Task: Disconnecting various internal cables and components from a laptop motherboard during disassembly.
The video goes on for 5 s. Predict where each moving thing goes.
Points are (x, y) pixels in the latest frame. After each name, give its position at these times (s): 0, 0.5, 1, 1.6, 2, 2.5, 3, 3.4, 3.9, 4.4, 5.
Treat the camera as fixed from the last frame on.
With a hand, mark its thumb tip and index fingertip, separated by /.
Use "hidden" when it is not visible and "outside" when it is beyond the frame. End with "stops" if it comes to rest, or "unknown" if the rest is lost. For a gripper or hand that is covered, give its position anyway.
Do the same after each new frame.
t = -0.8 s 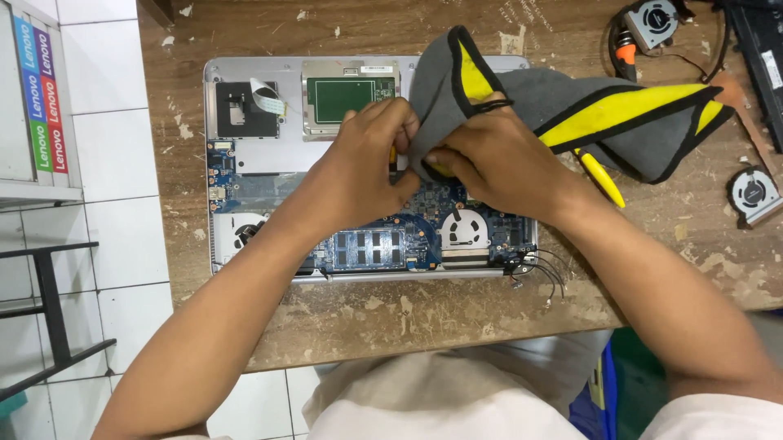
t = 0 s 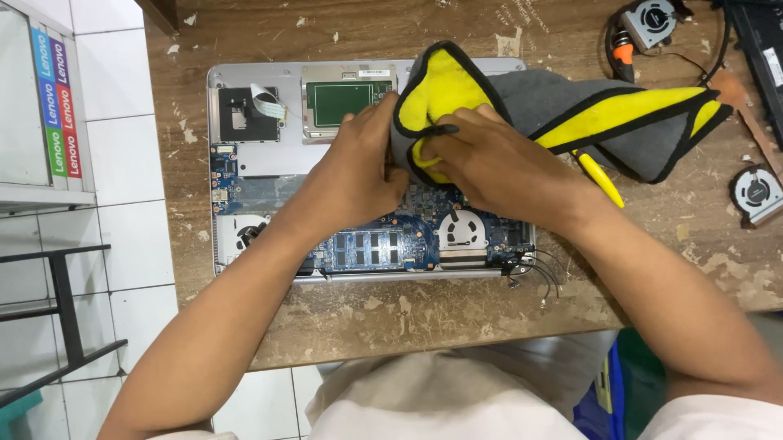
gray and yellow cloth: (553, 115) (554, 114) (576, 111) (573, 114) (567, 114) (561, 109) (575, 104) (568, 110) (561, 114) (554, 103) (565, 106)
left hand: (385, 173)/(411, 120) (391, 169)/(411, 128) (421, 179)/(421, 164) (411, 165)/(414, 163) (412, 169)/(422, 162) (400, 167)/(412, 157) (410, 173)/(425, 160) (413, 177)/(417, 150) (443, 171)/(446, 115) (411, 128)/(408, 145) (417, 138)/(411, 134)
right hand: (430, 167)/(426, 155) (423, 164)/(427, 163) (474, 121)/(474, 130) (439, 166)/(444, 164) (431, 155)/(426, 149) (431, 151)/(432, 151) (455, 124)/(462, 141) (434, 174)/(434, 168) (435, 221)/(438, 162) (451, 154)/(449, 158) (445, 159)/(476, 176)

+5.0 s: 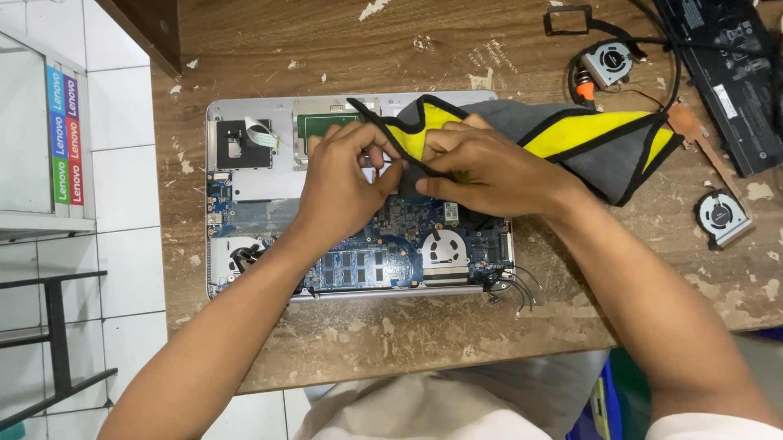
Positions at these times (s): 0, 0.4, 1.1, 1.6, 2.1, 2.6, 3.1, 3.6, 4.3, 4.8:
gray and yellow cloth: (526, 141) (528, 137) (539, 140) (539, 140) (534, 142) (533, 143) (536, 148) (536, 147) (536, 144) (539, 105)
left hand: (396, 170)/(389, 166) (399, 173)/(404, 173) (402, 176)/(416, 174) (408, 219)/(421, 165) (401, 196)/(417, 163) (396, 196)/(414, 169) (384, 190)/(410, 172) (383, 188)/(408, 172) (379, 192)/(409, 171) (391, 200)/(419, 180)
right hand: (419, 189)/(449, 204) (434, 202)/(472, 209) (452, 202)/(474, 201) (468, 165)/(469, 196) (448, 194)/(463, 198) (441, 192)/(431, 189) (423, 176)/(412, 177) (422, 184)/(418, 184) (435, 183)/(429, 184) (559, 112)/(566, 115)

